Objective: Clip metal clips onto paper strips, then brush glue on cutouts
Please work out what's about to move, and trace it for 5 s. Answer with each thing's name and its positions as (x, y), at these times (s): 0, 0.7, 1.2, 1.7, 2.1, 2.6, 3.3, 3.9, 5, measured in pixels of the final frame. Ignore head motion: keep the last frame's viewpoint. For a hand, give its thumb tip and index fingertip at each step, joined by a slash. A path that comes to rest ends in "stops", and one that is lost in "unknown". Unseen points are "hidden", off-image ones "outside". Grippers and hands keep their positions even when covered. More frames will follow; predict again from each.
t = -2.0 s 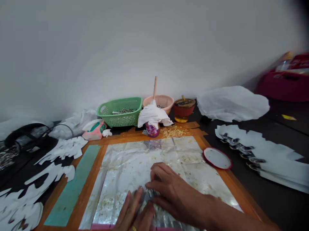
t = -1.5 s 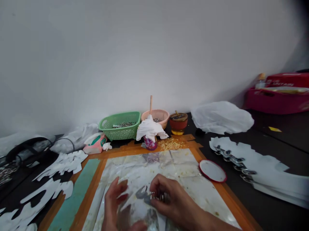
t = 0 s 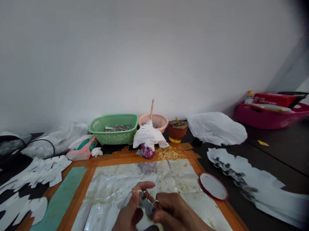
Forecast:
white cutout strip with metal clips: (146, 213) (150, 215) (155, 213) (155, 212) (158, 215) (158, 212) (154, 210) (151, 206) outside
left hand: (140, 189)/(151, 185) (149, 197)/(147, 189) (149, 203)/(148, 194) (162, 215)/(151, 196) (161, 216)/(150, 200) (162, 213)/(148, 197) (161, 207)/(144, 195) (157, 202)/(143, 188) outside/(121, 206)
right hand: (148, 212)/(163, 221) (161, 190)/(154, 211) (153, 198)/(158, 206) (156, 202)/(158, 209) (159, 205)/(160, 212) (160, 200)/(159, 206) (157, 202)/(156, 206) (157, 197)/(156, 198) outside

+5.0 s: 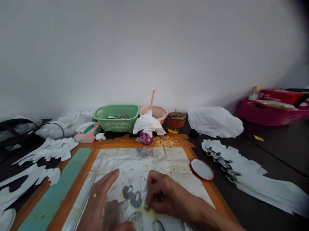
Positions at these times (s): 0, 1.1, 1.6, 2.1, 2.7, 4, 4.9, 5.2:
white cutout strip with metal clips: (141, 208) (148, 217) (151, 217) (149, 219) (146, 221) (144, 223) (146, 220) (144, 218)
left hand: (125, 214)/(119, 176) (144, 211)/(149, 216) (147, 211)/(152, 216) (147, 211)/(153, 218) (146, 211)/(148, 215) (146, 207)/(146, 213) stops
right hand: (152, 209)/(145, 211) (150, 205)/(154, 214) (150, 202)/(147, 208) (150, 203)/(148, 212) (154, 211)/(151, 222) (154, 212)/(146, 216) unknown

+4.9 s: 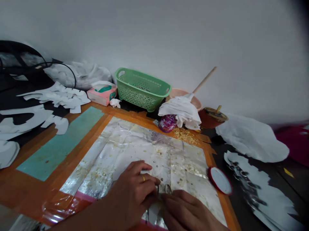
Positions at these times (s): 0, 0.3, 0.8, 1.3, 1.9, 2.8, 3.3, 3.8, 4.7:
left hand: (157, 193)/(157, 199) (157, 192)/(157, 200) (153, 191)/(158, 198) (154, 194)/(160, 198) (148, 186)/(156, 195) unknown

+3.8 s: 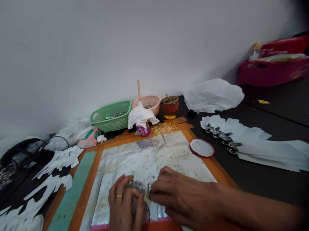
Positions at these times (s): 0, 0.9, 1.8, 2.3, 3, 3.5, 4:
white cutout strip with metal clips: (147, 201) (150, 203) (151, 205) (150, 205) (151, 207) (152, 206) (151, 203)
left hand: (135, 195)/(139, 199) (140, 198)/(145, 201) (140, 193)/(145, 199) (140, 194)/(144, 195) (141, 194)/(144, 198) (140, 192)/(145, 196) (139, 190)/(141, 189)
right hand: (167, 214)/(159, 209) (168, 216)/(153, 206) (168, 215)/(157, 209) (170, 217)/(156, 210) (169, 217)/(153, 208) (168, 217)/(155, 210) (164, 217)/(157, 213)

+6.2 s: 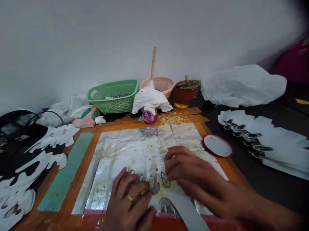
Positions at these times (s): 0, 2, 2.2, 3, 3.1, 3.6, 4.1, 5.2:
white cutout strip with metal clips: (163, 194) (159, 194) (160, 193) (159, 195) (157, 196) (149, 195) (147, 188) (155, 166)
left hand: (148, 200)/(153, 197) (149, 205)/(153, 201) (149, 205)/(153, 201) (148, 205)/(154, 202) (148, 205)/(153, 202) (145, 205)/(149, 199) (129, 187)/(134, 185) (146, 163)/(152, 167)

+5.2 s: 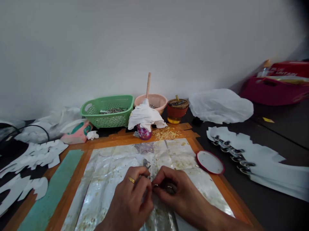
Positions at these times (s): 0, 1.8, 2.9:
white cutout strip with metal clips: (153, 190) (159, 174) (153, 187)
left hand: (144, 187)/(150, 191) (158, 170)/(141, 157) (153, 171)/(150, 164)
right hand: (156, 189)/(154, 190) (161, 168)/(171, 168) (155, 181)/(167, 191)

